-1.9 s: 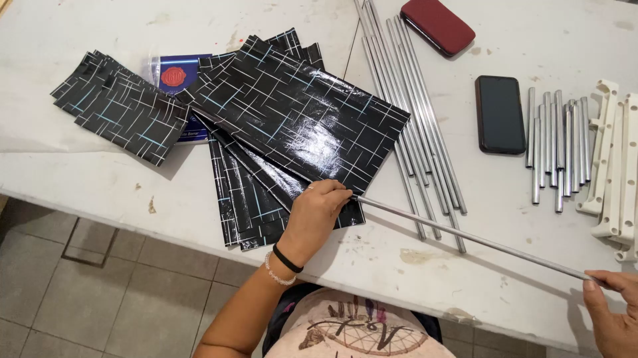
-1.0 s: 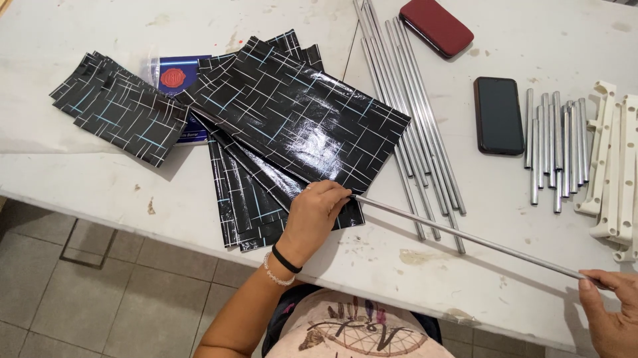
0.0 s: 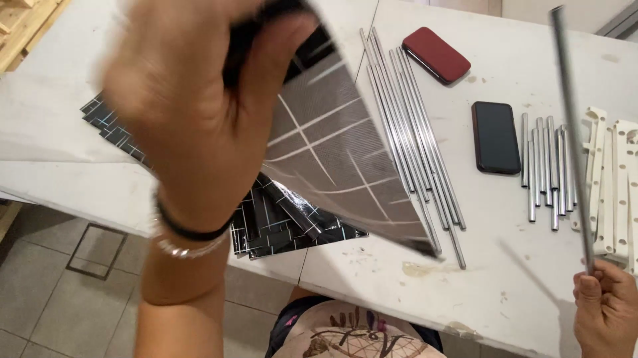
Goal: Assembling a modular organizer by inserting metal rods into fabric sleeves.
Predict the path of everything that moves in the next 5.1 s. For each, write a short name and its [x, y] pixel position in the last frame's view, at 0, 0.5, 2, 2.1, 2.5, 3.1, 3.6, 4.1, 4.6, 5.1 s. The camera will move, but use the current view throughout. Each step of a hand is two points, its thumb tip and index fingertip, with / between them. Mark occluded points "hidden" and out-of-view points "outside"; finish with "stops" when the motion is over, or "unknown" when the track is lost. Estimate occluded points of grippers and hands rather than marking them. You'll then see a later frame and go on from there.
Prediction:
black patterned fabric sleeve panel: [329, 139] [275, 177] [305, 197] [305, 197] [303, 197] [296, 200] [320, 208] [314, 193] [326, 191] [317, 199]
long metal rod: [574, 149] [531, 218] [513, 263] [513, 263] [513, 265] [513, 263] [487, 244] [469, 219] [455, 213] [443, 208]
left hand: [301, 17]/outside [409, 193]/[408, 179] [412, 193]/[426, 183] [412, 194]/[425, 183] [413, 200]/[425, 190] [412, 199]/[418, 189] [441, 230]/[449, 220] [443, 213]/[447, 203] [444, 215]/[444, 217] [437, 212]/[440, 203]
right hand: [588, 276]/[588, 263] [571, 306]/[590, 303] [613, 329]/[610, 312] [613, 327]/[609, 312] [620, 330]/[619, 314] [629, 330]/[623, 318] [522, 264]/[530, 261] [516, 232]/[524, 205] [459, 217]/[465, 190] [449, 210]/[445, 212]

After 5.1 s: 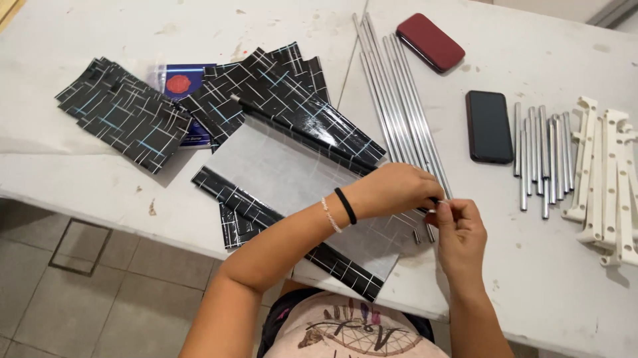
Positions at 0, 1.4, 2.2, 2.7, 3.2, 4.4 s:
black patterned fabric sleeve panel: [311, 194] [289, 151] [296, 152] stops
long metal rod: hidden [444, 132] [466, 210] [485, 239] [479, 269] [459, 284]
left hand: [433, 206]/[436, 197] [332, 224]/[340, 218] [356, 210]/[347, 209] [343, 207]/[349, 200] [329, 234]/[337, 220] [334, 239]/[332, 232]
right hand: [445, 204]/[441, 206] [491, 239]/[476, 233] [559, 298]/[552, 297] [596, 311]/[588, 301] [580, 317]/[581, 317] [552, 316]/[565, 320]

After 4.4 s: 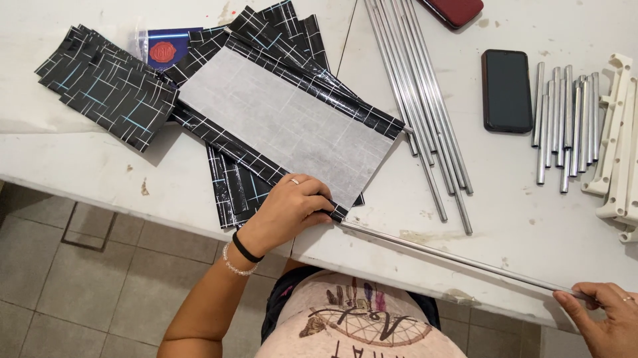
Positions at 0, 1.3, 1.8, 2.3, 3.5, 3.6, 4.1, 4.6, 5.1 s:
black patterned fabric sleeve panel: [289, 125] [290, 142] [290, 156] [289, 161] [276, 65] [269, 16] outside outside outside
long metal rod: [464, 261] [408, 243] [410, 237] [409, 236] hidden hidden hidden hidden hidden
left hand: [331, 218]/[329, 210] [361, 217]/[367, 220] [375, 230]/[382, 221] [375, 224]/[376, 231] [321, 179]/[329, 170] [307, 133]/[315, 124] [282, 22]/[283, 5] [298, 5]/[301, 5] [294, 26]/outside
right hand: [560, 292]/[573, 296] [441, 267]/[435, 250] [428, 245]/[425, 219] [412, 244]/[413, 232] [408, 81]/[424, 74] [400, 40]/[410, 22] outside outside [323, 73]/[344, 75]

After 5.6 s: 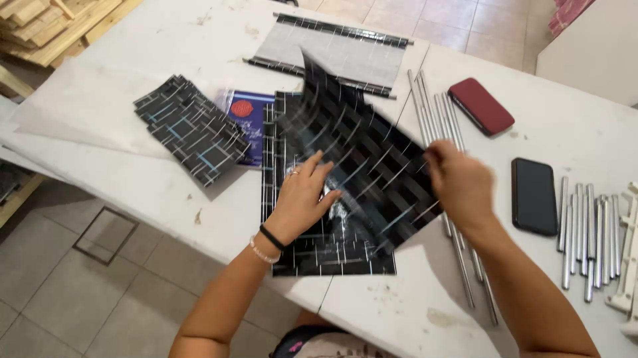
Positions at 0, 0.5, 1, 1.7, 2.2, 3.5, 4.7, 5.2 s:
black patterned fabric sleeve panel: [364, 159] [340, 184] [333, 201] [338, 194] [338, 190] [341, 208] [359, 222] [357, 218]
long metal rod: [442, 204] [442, 204] [442, 204] [551, 344] [504, 356] [441, 332] [439, 337] [437, 335]
left hand: [338, 193]/[332, 164] [349, 281]/[348, 248] [377, 296]/[384, 283] [379, 278]/[387, 274] [381, 278]/[388, 272] [408, 298]/[412, 298] [425, 321]/[425, 321] [426, 322]/[431, 317]
right hand: [425, 157]/[432, 150] [366, 270]/[352, 255] [461, 280]/[474, 281] outside outside outside/[480, 354] [454, 347]/[450, 339] [444, 341]/[442, 333]

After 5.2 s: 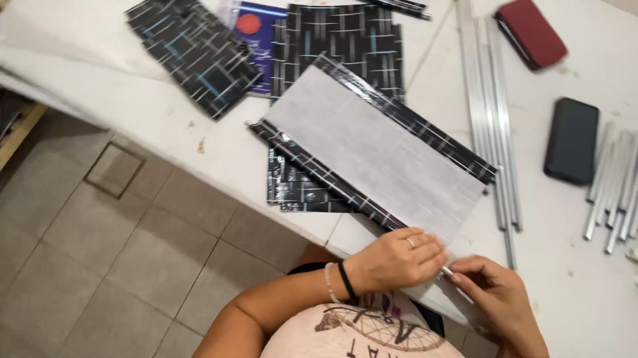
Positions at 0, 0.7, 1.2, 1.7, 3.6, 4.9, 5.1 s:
black patterned fabric sleeve panel: [374, 154] [358, 155] [355, 153] [372, 153] [376, 157] [390, 178] [390, 180]
long metal rod: [499, 169] [497, 147] [519, 159] [584, 238] [587, 284] [535, 246] [524, 234]
left hand: [441, 259]/[447, 254] [469, 176]/[481, 161] [463, 179]/[471, 151] [487, 170]/[484, 165] [494, 193]/[493, 184] [520, 228]/[511, 223] [516, 232]/[522, 221]
right hand: [454, 280]/[453, 273] [503, 229]/[520, 225] [549, 241]/[550, 240] outside outside [560, 269]/[571, 210] [535, 239]/[541, 216]

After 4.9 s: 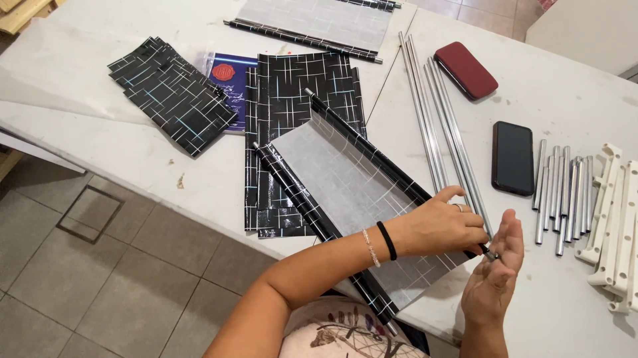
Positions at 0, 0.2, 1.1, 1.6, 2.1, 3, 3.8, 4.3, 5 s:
black patterned fabric sleeve panel: [364, 204] [364, 206] [365, 202] [388, 133] outside outside [329, 18] [325, 24] [324, 25]
left hand: [479, 241]/[472, 237] [478, 245]/[481, 235] [435, 225]/[449, 192] [350, 211]/[331, 160] [351, 92]/[332, 72] [348, 77]/[345, 60] [346, 70]/[346, 59] [346, 73]/[347, 44] [348, 67]/[348, 44]
right hand: [510, 273]/[516, 221] [492, 250]/[495, 229] [499, 237]/[500, 230] [529, 149]/[530, 146] outside outside outside [406, 11]/[409, 7] [393, 32]/[396, 23]

